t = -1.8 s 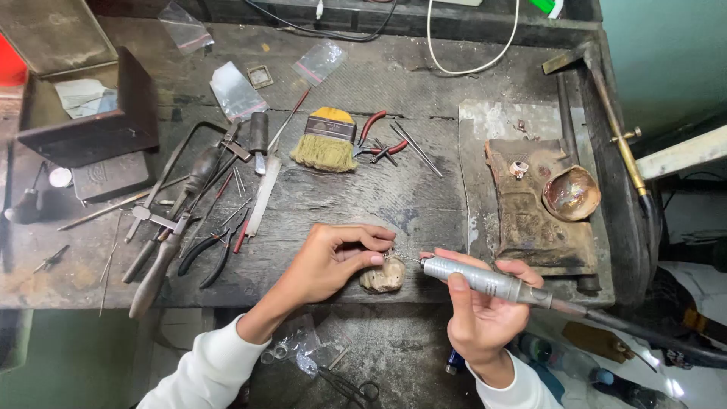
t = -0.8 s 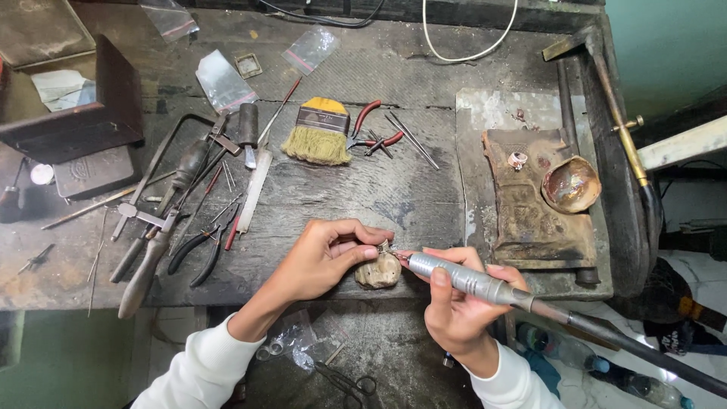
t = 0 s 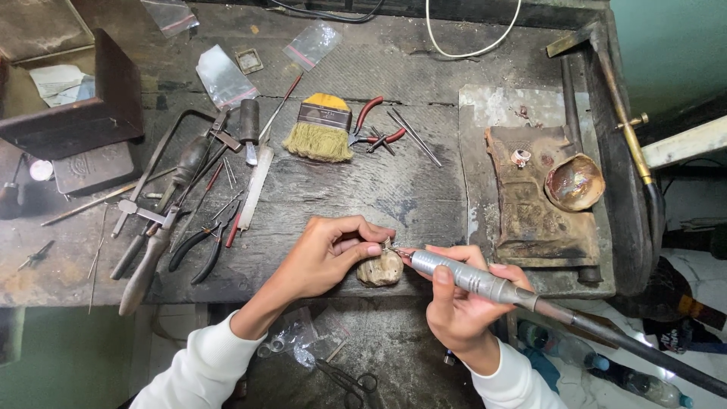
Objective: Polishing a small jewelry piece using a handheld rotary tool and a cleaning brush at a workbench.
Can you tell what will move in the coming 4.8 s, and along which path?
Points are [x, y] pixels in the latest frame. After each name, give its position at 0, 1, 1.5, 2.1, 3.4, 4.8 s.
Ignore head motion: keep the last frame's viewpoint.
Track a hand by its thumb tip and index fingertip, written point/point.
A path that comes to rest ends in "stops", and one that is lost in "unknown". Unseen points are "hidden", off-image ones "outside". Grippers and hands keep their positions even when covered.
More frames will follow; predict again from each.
left hand: [379, 249]/[376, 250] [380, 255]/[374, 236] [381, 256]/[392, 237] [380, 250]/[384, 244] stops
right hand: [442, 269]/[488, 268] [447, 271]/[494, 270] [446, 270]/[493, 271] [445, 271]/[492, 270] [429, 269]/[449, 256] [421, 270]/[434, 255]

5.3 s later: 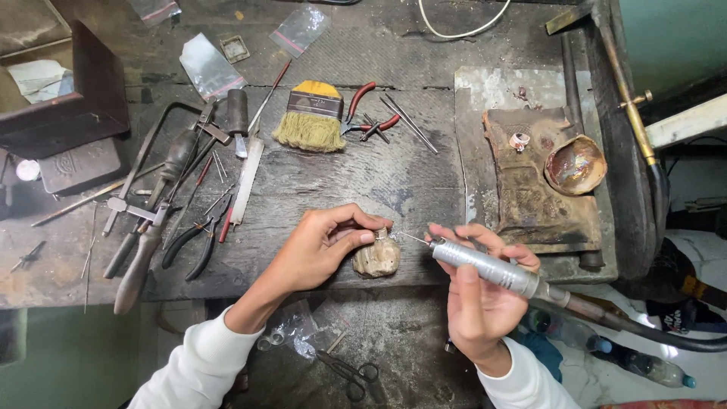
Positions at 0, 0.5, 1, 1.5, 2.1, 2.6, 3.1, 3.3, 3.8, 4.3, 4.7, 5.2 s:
silver rotary tool handpiece: [494, 270] [469, 277] [462, 273] [457, 268] [485, 273] [467, 268] [459, 265] [460, 261] [457, 265] [456, 263] [457, 265] [462, 267]
right hand: [466, 266]/[503, 252] [437, 270]/[469, 265] [427, 269]/[452, 258] [414, 263]/[440, 249] [449, 266]/[484, 257] [434, 264]/[473, 258] [419, 261]/[453, 249] [419, 258]/[444, 243] [413, 260]/[435, 243] [413, 258]/[433, 240] [414, 259]/[433, 242] [425, 260]/[445, 247]

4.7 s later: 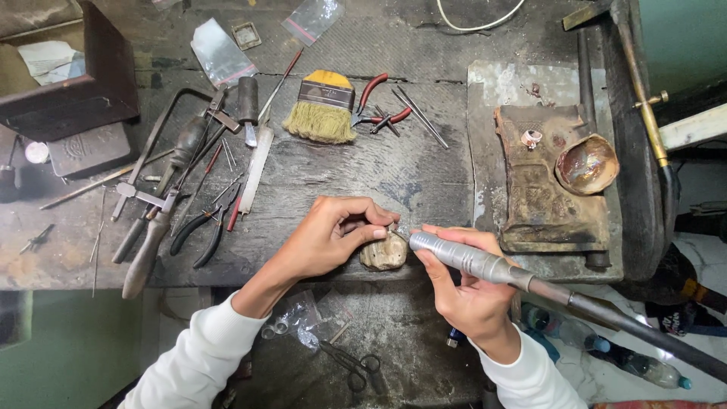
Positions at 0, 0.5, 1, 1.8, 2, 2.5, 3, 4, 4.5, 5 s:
silver rotary tool handpiece: [467, 259] [472, 262] [467, 257] [467, 260] [467, 261] [473, 270] [468, 263] [467, 260] [501, 271] [499, 266]
left hand: [388, 231]/[381, 234] [384, 230]/[383, 232] [387, 229]/[383, 231] [388, 230]/[383, 232] [387, 233]/[388, 229] [384, 229]/[389, 229] [386, 231]/[386, 233] [390, 232]/[389, 227] [388, 230]/[394, 224] [380, 224]/[390, 220]
right hand: [423, 252]/[444, 236] [435, 254]/[455, 241] [421, 253]/[444, 236] [420, 254]/[441, 235] [415, 250]/[434, 235] [430, 257]/[449, 247] [423, 252]/[441, 239] [419, 249]/[434, 236] [452, 250]/[469, 239] [459, 250]/[476, 240]

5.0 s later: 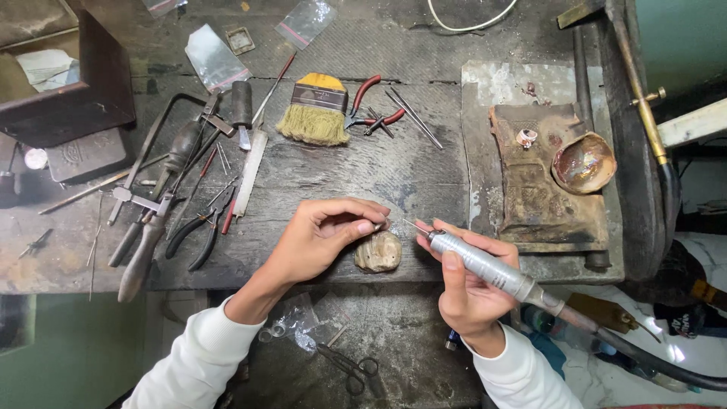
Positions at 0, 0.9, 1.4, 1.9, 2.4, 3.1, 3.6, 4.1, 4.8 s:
silver rotary tool handpiece: [490, 268] [490, 266] [494, 257] [473, 269] [465, 268] [462, 270] [486, 275] stops
left hand: [371, 227]/[381, 222] [360, 206]/[370, 209] [374, 227]/[384, 214] [379, 238]/[383, 230] [382, 237]/[379, 237] [383, 239]/[380, 237] [376, 232]/[377, 232] [373, 226]/[383, 213] [361, 206]/[371, 211]
right hand: [450, 252]/[467, 241] [449, 252]/[488, 244] [465, 254]/[495, 243] [437, 260]/[467, 251] [421, 256]/[443, 244] [412, 257]/[430, 243] [442, 257]/[479, 250] [448, 253]/[491, 255] [445, 255]/[487, 258]

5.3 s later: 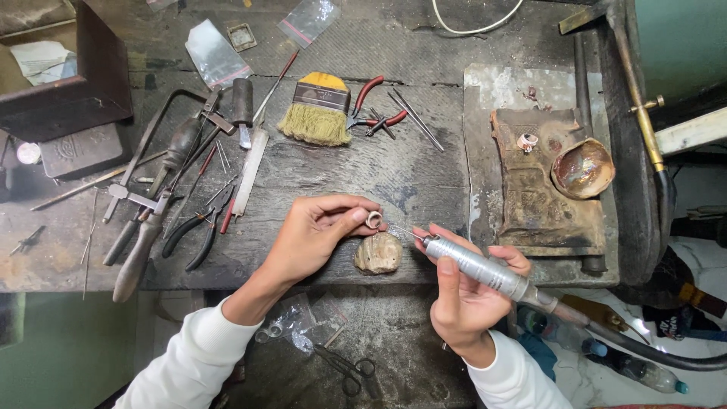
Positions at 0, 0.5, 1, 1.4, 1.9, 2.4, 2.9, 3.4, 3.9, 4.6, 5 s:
silver rotary tool handpiece: [485, 270] [489, 269] [475, 274] [470, 269] [465, 266] [462, 267] stops
small metal ring: [374, 219] [381, 229] stops
left hand: [364, 213]/[377, 208] [375, 235]/[385, 217] [378, 242]/[383, 229] [381, 242]/[380, 235] [380, 239]/[381, 236] stops
right hand: [446, 258]/[485, 257] [458, 258]/[478, 246] [440, 263]/[459, 251] [434, 259]/[455, 247] [417, 254]/[439, 241] [414, 254]/[434, 240] [423, 259]/[445, 246] [422, 257]/[445, 246] [423, 256]/[444, 245] [422, 256]/[445, 245] [416, 257]/[437, 245]

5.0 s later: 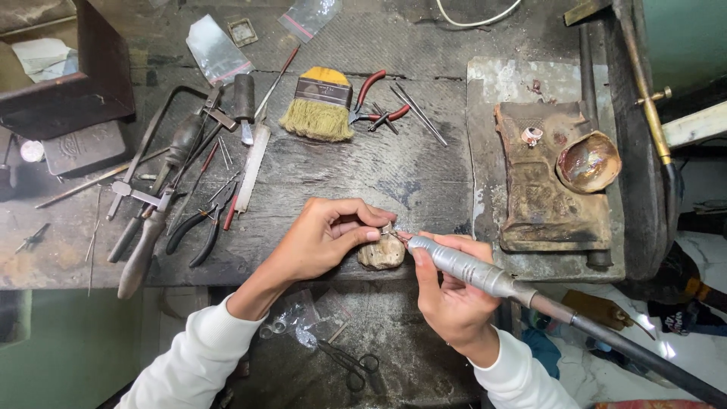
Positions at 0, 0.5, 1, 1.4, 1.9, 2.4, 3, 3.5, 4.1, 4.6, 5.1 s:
silver rotary tool handpiece: [466, 267] [464, 269] [462, 268] [462, 268] [463, 266] [500, 276] [497, 265] [473, 271] [463, 277] [462, 269] [463, 267]
right hand: [419, 252]/[441, 240] [416, 252]/[435, 243] [415, 249]/[432, 239] [412, 252]/[431, 236] [413, 251]/[430, 236] [454, 257]/[490, 246] [471, 263]/[505, 250] [442, 263]/[471, 257] [420, 262]/[440, 253] [418, 258]/[439, 247] [417, 256]/[439, 245]

